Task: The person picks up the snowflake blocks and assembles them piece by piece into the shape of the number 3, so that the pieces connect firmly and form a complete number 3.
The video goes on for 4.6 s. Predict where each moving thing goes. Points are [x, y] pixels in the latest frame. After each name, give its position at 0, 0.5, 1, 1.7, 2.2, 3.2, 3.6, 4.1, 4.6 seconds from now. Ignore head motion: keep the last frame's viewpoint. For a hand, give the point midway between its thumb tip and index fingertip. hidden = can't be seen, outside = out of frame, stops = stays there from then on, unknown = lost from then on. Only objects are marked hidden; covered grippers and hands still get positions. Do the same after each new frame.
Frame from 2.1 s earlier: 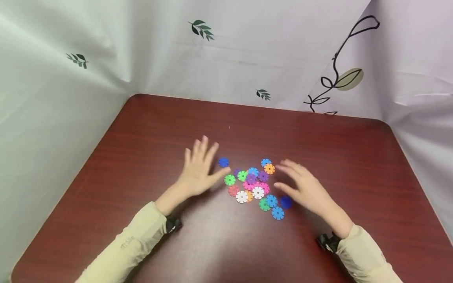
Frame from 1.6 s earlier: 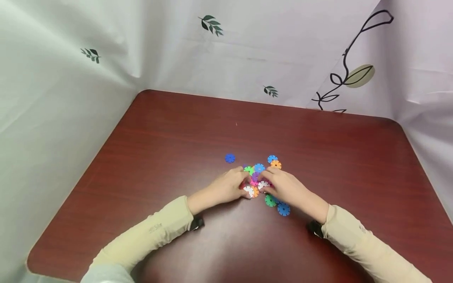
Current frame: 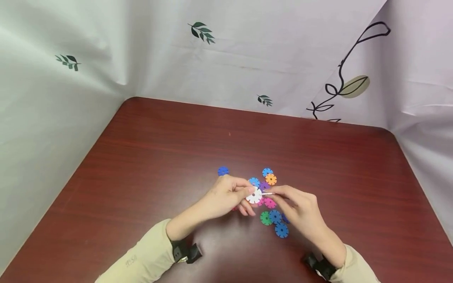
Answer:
white snowflake block: [254, 196] [239, 189] [238, 190] [236, 190] [241, 195] [237, 198] [232, 208] [222, 201] [223, 203]
white snowflake block: [266, 194] [249, 188] [248, 188] [249, 192] [253, 200] [249, 204] [243, 205] [233, 197] [234, 199]
pink snowflake block: [260, 202] [260, 202] [258, 199] [265, 196] [268, 204] [260, 206] [255, 203] [244, 195] [244, 197]
left hand: [255, 199] [241, 186] [242, 190] [246, 199] [251, 205] [250, 206] [257, 204] [247, 188] [243, 199]
right hand: [267, 199] [254, 198] [257, 204] [260, 203] [265, 213] [257, 217] [252, 215] [265, 221] [265, 218]

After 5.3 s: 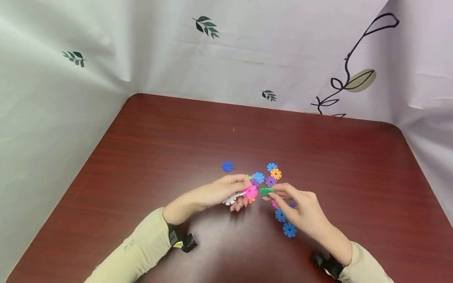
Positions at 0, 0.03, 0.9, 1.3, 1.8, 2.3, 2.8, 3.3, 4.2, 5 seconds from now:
white snowflake block: [229, 200] [229, 200] [231, 200] [236, 199] [237, 204] [236, 213] [229, 203] [228, 211] [229, 209] [227, 206]
white snowflake block: [240, 194] [240, 195] [241, 195] [246, 193] [248, 196] [247, 205] [239, 195] [238, 203] [239, 200] [236, 199]
pink snowflake block: [251, 192] [250, 192] [251, 193] [255, 190] [257, 192] [255, 201] [247, 191] [247, 195] stops
green snowflake block: [266, 191] [265, 192] [266, 194] [268, 194] [268, 194] [266, 202] [259, 189] [261, 200] stops
left hand: [248, 194] [248, 194] [252, 193] [254, 191] [258, 195] [258, 203] [253, 190] [256, 200] stops
right hand: [267, 198] [266, 198] [268, 200] [268, 202] [269, 202] [266, 206] [275, 213] [274, 217] [268, 204] [268, 204]

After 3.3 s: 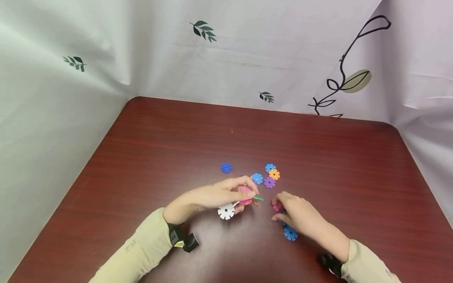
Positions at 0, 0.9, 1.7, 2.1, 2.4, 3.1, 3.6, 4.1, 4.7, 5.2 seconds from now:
white snowflake block: [226, 211] [227, 208] [225, 206] [229, 206] [229, 205] [231, 205] [234, 206] [232, 208] [230, 208] [227, 211]
pink snowflake block: [277, 207] [270, 202] [268, 203] [273, 200] [273, 199] [273, 198] [271, 197] [267, 201] [267, 195] [265, 195]
light blue snowflake block: [276, 214] [276, 214] [276, 214] [276, 214] [276, 214] [276, 214] [276, 214] [276, 214] [276, 214] [286, 224]
left hand: [253, 200] [256, 195] [256, 197] [259, 195] [259, 194] [260, 194] [261, 188] [260, 188] [258, 196] [255, 187]
right hand: [272, 217] [266, 204] [265, 203] [269, 201] [270, 198] [268, 197] [268, 196] [265, 198] [273, 200] [278, 229]

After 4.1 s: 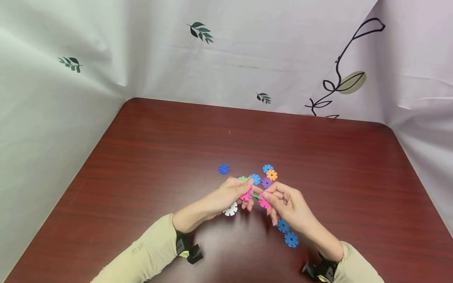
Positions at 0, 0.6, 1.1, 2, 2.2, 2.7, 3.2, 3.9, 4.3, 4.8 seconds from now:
white snowflake block: [230, 208] [228, 209] [226, 212] [224, 207] [223, 207] [222, 204] [226, 205] [222, 214] [218, 216] [214, 203]
white snowflake block: [238, 199] [235, 200] [235, 203] [231, 197] [230, 197] [229, 193] [233, 195] [229, 204] [228, 208] [221, 192]
pink snowflake block: [246, 193] [243, 195] [241, 194] [236, 189] [237, 188] [237, 186] [240, 189] [237, 197] [237, 202] [230, 186]
green snowflake block: [256, 196] [253, 193] [252, 195] [248, 188] [248, 188] [248, 185] [251, 187] [248, 192] [248, 197] [239, 182]
pink snowflake block: [265, 201] [264, 195] [263, 195] [258, 188] [259, 188] [258, 185] [262, 188] [258, 193] [257, 197] [250, 178]
light blue snowflake block: [283, 226] [283, 226] [285, 224] [287, 222] [287, 224] [287, 223] [273, 200] [267, 203] [265, 204] [260, 185]
left hand: [258, 188] [256, 196] [253, 188] [248, 182] [247, 184] [248, 181] [251, 184] [254, 194] [252, 199] [245, 182]
right hand: [263, 198] [270, 200] [276, 229] [288, 232] [287, 234] [288, 233] [269, 209] [264, 210] [260, 213] [281, 233]

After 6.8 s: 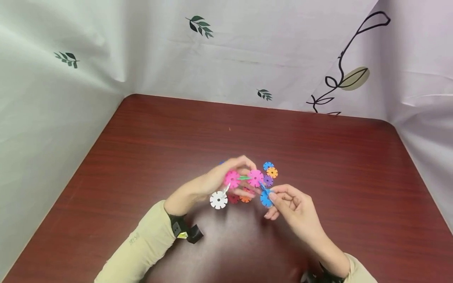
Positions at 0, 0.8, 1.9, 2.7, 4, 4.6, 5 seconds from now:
white snowflake block: hidden [211, 210] [202, 210] [210, 209] [214, 212] [217, 216] [197, 174]
white snowflake block: hidden [218, 197] [207, 196] [214, 196] [217, 198] [220, 203] [205, 163]
pink snowflake block: hidden [224, 185] [211, 184] [218, 183] [220, 185] [223, 190] [212, 153]
green snowflake block: hidden [237, 183] [223, 179] [229, 177] [231, 178] [235, 183] [224, 153]
pink snowflake block: hidden [249, 182] [235, 174] [240, 173] [241, 173] [247, 175] [234, 155]
light blue snowflake block: hidden [259, 190] [246, 180] [251, 177] [254, 177] [258, 179] [243, 162]
light blue snowflake block: [267, 199] [264, 200] [253, 189] [259, 186] [261, 185] [266, 185] [247, 174]
dark blue snowflake block: hidden hidden [272, 204] [263, 199] [268, 198] [270, 197] [247, 187]
right hand: [268, 197] [270, 198] [268, 211] [256, 210] [263, 208] [259, 203] [259, 196]

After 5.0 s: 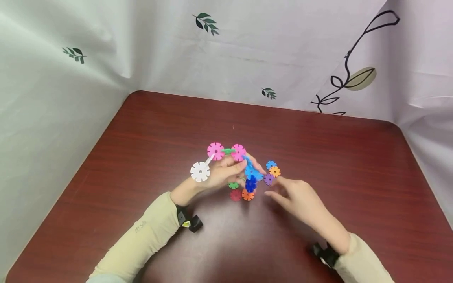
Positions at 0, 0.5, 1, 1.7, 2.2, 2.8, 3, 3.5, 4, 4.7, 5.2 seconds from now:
white snowflake block: [200, 171] [201, 190] [206, 191] [204, 191] [209, 195] [200, 184] [201, 186] [200, 186] [202, 185] [199, 181] [198, 183]
white snowflake block: [209, 160] [209, 178] [212, 178] [209, 177] [213, 182] [205, 172] [206, 174] [203, 174] [208, 173] [205, 169] [205, 171]
pink snowflake block: [216, 151] [214, 167] [215, 166] [214, 166] [217, 171] [210, 162] stops
green snowflake block: [228, 151] [226, 165] [227, 162] [226, 161] [228, 165] [222, 159] stops
pink snowflake block: [238, 153] [238, 163] [238, 158] [237, 159] [239, 161] [233, 155] [233, 155] [230, 155] [237, 158] stops
light blue snowflake block: [246, 160] [247, 172] [248, 165] [247, 165] [249, 166] [243, 162] [244, 162] [241, 161] [246, 166] stops
light blue snowflake block: [251, 171] [252, 181] [256, 174] [254, 174] [257, 173] [251, 170] [251, 169] [249, 167] [253, 174] [250, 169] [250, 173]
dark blue snowflake block: [251, 185] [253, 195] [259, 185] [259, 184] [260, 185] [252, 181] [253, 181] [251, 179] [253, 186] [251, 182] [250, 186]
orange snowflake block: [248, 195] [254, 198] [260, 201] [259, 198] [259, 197] [248, 193] [250, 192] [249, 189] [249, 197] [248, 192] [247, 196]
left hand: [254, 170] [254, 189] [257, 178] [258, 182] [262, 182] [255, 174] [256, 171] [253, 168] [259, 175] [256, 176] [255, 180]
right hand: [262, 195] [250, 194] [257, 209] [255, 206] [254, 199] [259, 197] [258, 193] [259, 186] [262, 186] [262, 184] [260, 183]

